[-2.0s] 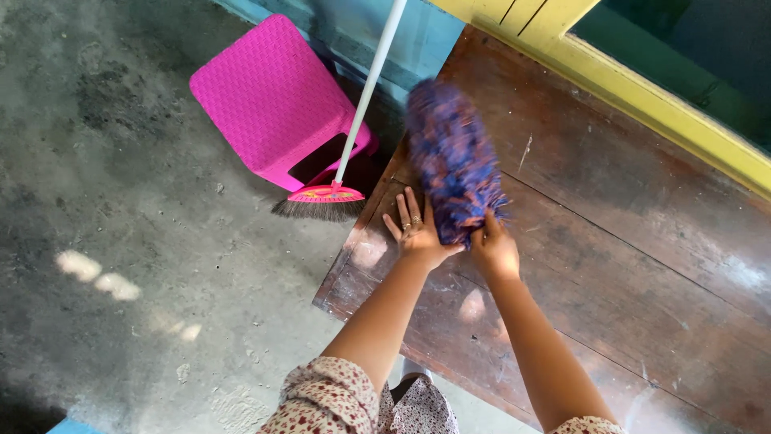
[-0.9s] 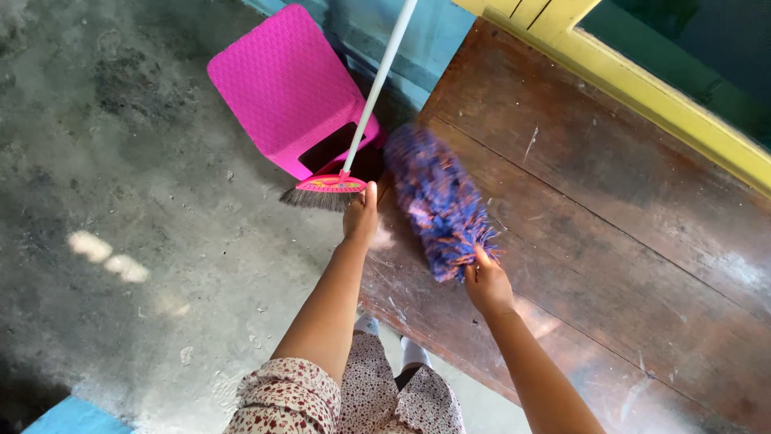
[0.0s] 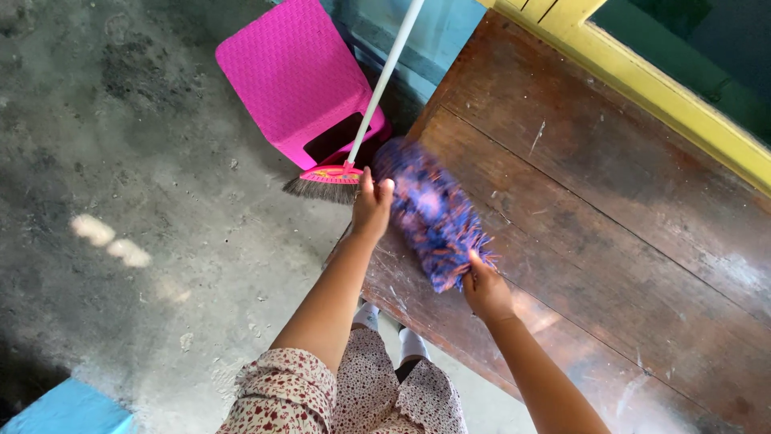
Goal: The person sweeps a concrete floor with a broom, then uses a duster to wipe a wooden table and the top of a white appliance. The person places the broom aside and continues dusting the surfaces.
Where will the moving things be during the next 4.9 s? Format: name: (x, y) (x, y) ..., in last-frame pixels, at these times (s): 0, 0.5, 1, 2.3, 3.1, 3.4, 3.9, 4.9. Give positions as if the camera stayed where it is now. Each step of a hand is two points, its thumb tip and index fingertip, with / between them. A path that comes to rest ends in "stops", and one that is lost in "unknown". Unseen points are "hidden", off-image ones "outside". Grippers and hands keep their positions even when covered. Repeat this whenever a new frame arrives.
blue and orange fluffy duster: (434, 219) (421, 250) (411, 257) (525, 195) (482, 155) (532, 145) (535, 108) (557, 172)
left hand: (392, 182)/(373, 167) (393, 221)/(383, 210) (373, 242)/(366, 228) (481, 253)/(450, 186) (484, 249)/(447, 186) stops
right hand: (466, 271)/(467, 249) (466, 282)/(462, 262) (462, 279)/(460, 263) (520, 255)/(526, 252) (486, 213)/(492, 207) (507, 197)/(512, 197) (516, 158)/(513, 159) (539, 233)/(538, 233)

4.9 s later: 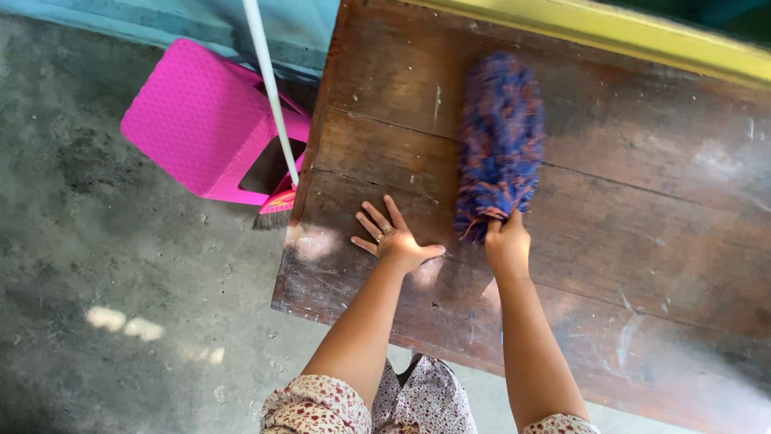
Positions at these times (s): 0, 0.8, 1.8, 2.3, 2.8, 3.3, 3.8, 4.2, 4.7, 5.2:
blue and orange fluffy duster: (500, 154) (477, 179) (457, 181) (436, 183) (475, 178) (516, 181) (540, 152) (532, 117) (565, 119) (561, 152)
left hand: (442, 252)/(384, 197) (439, 249)/(380, 194) (437, 255)/(385, 197) (436, 259)/(389, 199) (439, 256)/(386, 197) (437, 247)/(386, 188) (479, 241)/(440, 170) (479, 239)/(434, 172) (474, 241)/(429, 175) (473, 238)/(427, 174)
right hand: (498, 221)/(499, 220) (478, 243)/(480, 238) (473, 241)/(475, 235) (461, 241)/(463, 233) (479, 241)/(482, 239) (507, 241)/(511, 241) (516, 217)/(520, 216) (522, 180)/(524, 177) (546, 175)/(546, 172) (536, 213)/(537, 210)

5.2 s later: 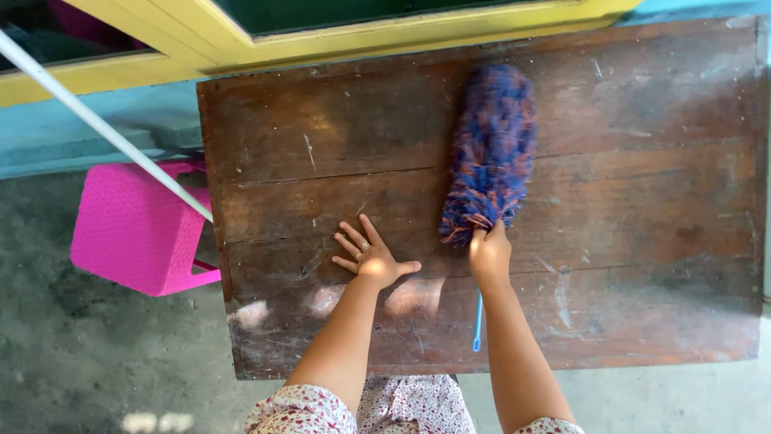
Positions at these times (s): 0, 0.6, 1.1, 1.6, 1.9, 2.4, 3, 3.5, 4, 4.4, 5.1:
blue and orange fluffy duster: (492, 162) (504, 192) (497, 210) (503, 209) (474, 211) (494, 199) (543, 183) (521, 165) (540, 139) (564, 116) (663, 111)
left hand: (419, 270)/(361, 217) (420, 267)/(359, 216) (416, 264)/(357, 216) (418, 263)/(355, 218) (419, 263)/(357, 216) (479, 243)/(422, 193) (487, 248)/(422, 198) (486, 252)/(424, 200) (486, 252)/(424, 197) (484, 253)/(423, 199) (479, 249)/(417, 198)
right hand: (482, 228)/(485, 223) (486, 251)/(490, 251) (479, 268)/(480, 267) (484, 265)/(485, 265) (478, 274)/(479, 274) (504, 260)/(504, 258) (543, 245)/(543, 238) (536, 225)/(533, 219) (548, 197)/(547, 195) (567, 173)/(565, 173) (626, 158)/(620, 162)

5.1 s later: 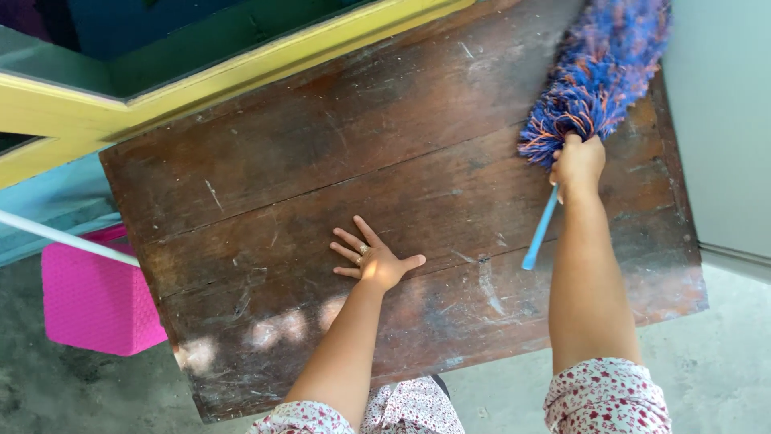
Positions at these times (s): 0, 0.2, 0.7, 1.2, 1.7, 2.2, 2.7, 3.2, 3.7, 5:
blue and orange fluffy duster: (598, 80) (596, 102) (550, 160) (545, 178) (547, 194) (528, 184) (508, 183) (489, 191) (529, 206) (599, 263)
right hand: (569, 135)/(565, 140) (560, 156)/(550, 166) (524, 218)/(521, 223) (526, 241)/(521, 242) (528, 250)/(523, 248) (513, 243)/(510, 240) (496, 246)/(497, 244) (483, 254)/(483, 247) (504, 265)/(499, 265) (546, 304)/(547, 303)

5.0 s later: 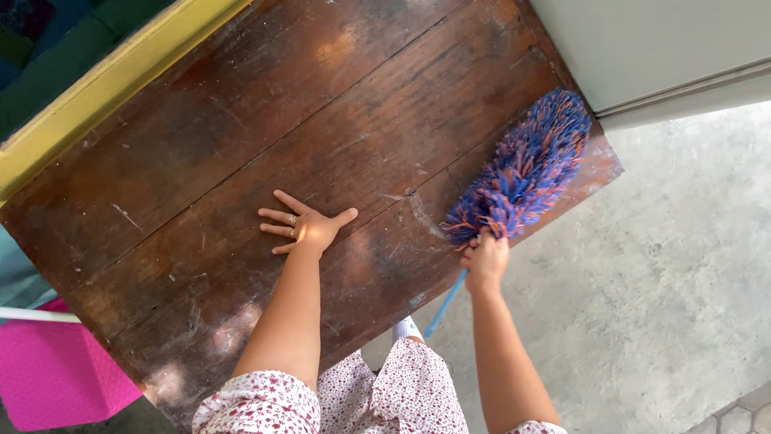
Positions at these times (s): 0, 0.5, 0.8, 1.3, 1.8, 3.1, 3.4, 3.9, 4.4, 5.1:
blue and orange fluffy duster: (522, 175) (505, 192) (509, 173) (442, 159) (398, 159) (328, 180) (336, 191) (278, 221) (242, 253) (238, 237)
left hand: (355, 210)/(274, 193) (355, 210)/(275, 194) (356, 211)/(275, 196) (349, 216)/(268, 198) (337, 230)/(270, 198) (305, 280)/(238, 237) (293, 285)/(238, 241) (228, 325)/(156, 309) (221, 355)/(155, 318) (213, 361)/(154, 323)
right hand: (486, 228)/(487, 227) (489, 250)/(482, 252) (485, 234)/(482, 233) (439, 226)/(442, 221) (409, 221)/(414, 219) (349, 237)/(357, 235) (357, 247)/(363, 245) (308, 274)/(315, 270) (277, 301)/(287, 289) (271, 290)/(280, 282)

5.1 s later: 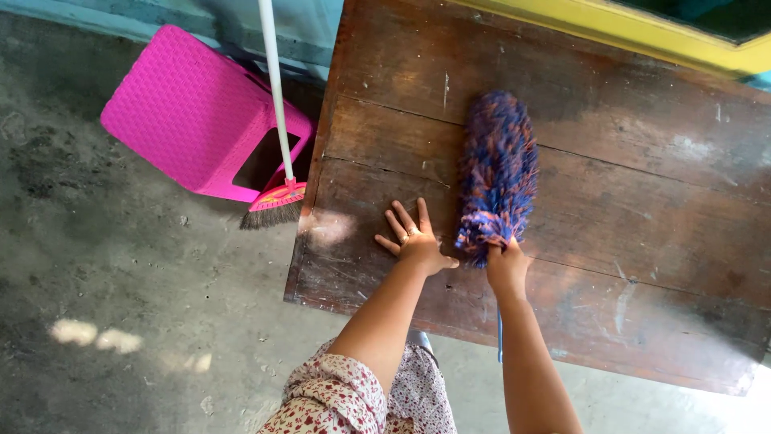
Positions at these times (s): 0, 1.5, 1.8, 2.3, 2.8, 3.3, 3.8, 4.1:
blue and orange fluffy duster: (498, 183) (387, 188) (357, 224) (339, 267) (351, 269) (367, 259) (414, 226) (381, 278)
left hand: (454, 265)/(418, 201) (335, 244)/(281, 222) (308, 223)/(270, 225) (292, 217)/(255, 223) (324, 247)/(312, 234) (345, 233)/(335, 225) (379, 217)/(342, 192) (384, 207)/(346, 185)
right hand: (495, 241)/(495, 238) (416, 237)/(416, 228) (401, 259)/(398, 248) (381, 294)/(378, 281) (396, 297)/(396, 281) (404, 291)/(395, 250) (426, 280)/(433, 238) (401, 318)/(398, 283)

